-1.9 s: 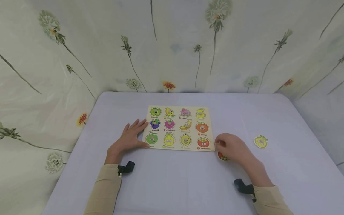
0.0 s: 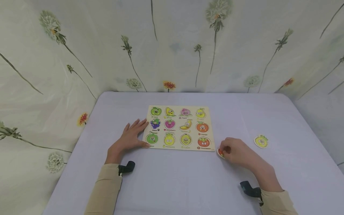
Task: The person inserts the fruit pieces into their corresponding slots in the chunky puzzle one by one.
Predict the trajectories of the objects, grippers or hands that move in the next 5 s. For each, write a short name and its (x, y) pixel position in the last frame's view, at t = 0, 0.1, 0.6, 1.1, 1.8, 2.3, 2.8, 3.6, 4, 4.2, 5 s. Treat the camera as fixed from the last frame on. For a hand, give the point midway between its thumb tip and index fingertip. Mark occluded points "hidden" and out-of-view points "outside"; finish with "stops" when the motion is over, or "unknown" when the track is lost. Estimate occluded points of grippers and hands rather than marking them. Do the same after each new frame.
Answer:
red tomato puzzle piece: (222, 153) (221, 152) (218, 150) (212, 148) (206, 144) (202, 142) stops
right hand: (226, 152) (225, 151) (222, 149) (218, 147) (213, 143) (211, 142) (207, 141) (208, 141) (210, 141) (211, 142) (213, 140)

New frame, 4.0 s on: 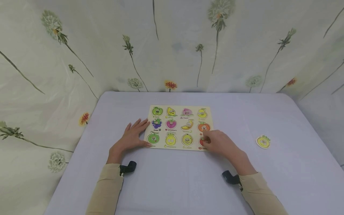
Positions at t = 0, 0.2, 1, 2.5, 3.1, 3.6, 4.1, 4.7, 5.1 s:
right hand: (212, 142) (212, 142) (215, 140) (237, 134) (249, 133) (257, 133) (263, 136) (266, 140) (266, 140)

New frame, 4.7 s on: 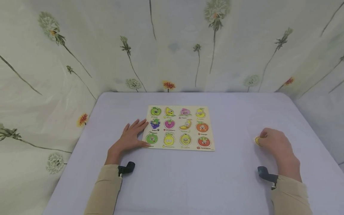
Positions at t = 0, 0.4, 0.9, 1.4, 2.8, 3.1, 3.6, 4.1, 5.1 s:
yellow pineapple puzzle piece: (260, 141) (259, 141) (259, 140) (251, 137) (232, 136) (228, 136) (221, 136) (214, 136) (199, 138)
right hand: (264, 139) (265, 139) (265, 138) (255, 134) (237, 135) (233, 135) (227, 134) (220, 135) (208, 137)

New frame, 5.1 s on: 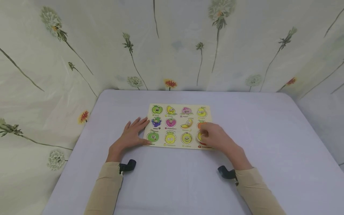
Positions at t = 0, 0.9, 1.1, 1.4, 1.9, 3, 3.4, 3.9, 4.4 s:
yellow pineapple puzzle piece: (200, 137) (190, 137) (187, 137) (184, 137) (180, 137) (171, 138) stops
right hand: (209, 136) (197, 136) (194, 136) (190, 136) (186, 135) (178, 136) stops

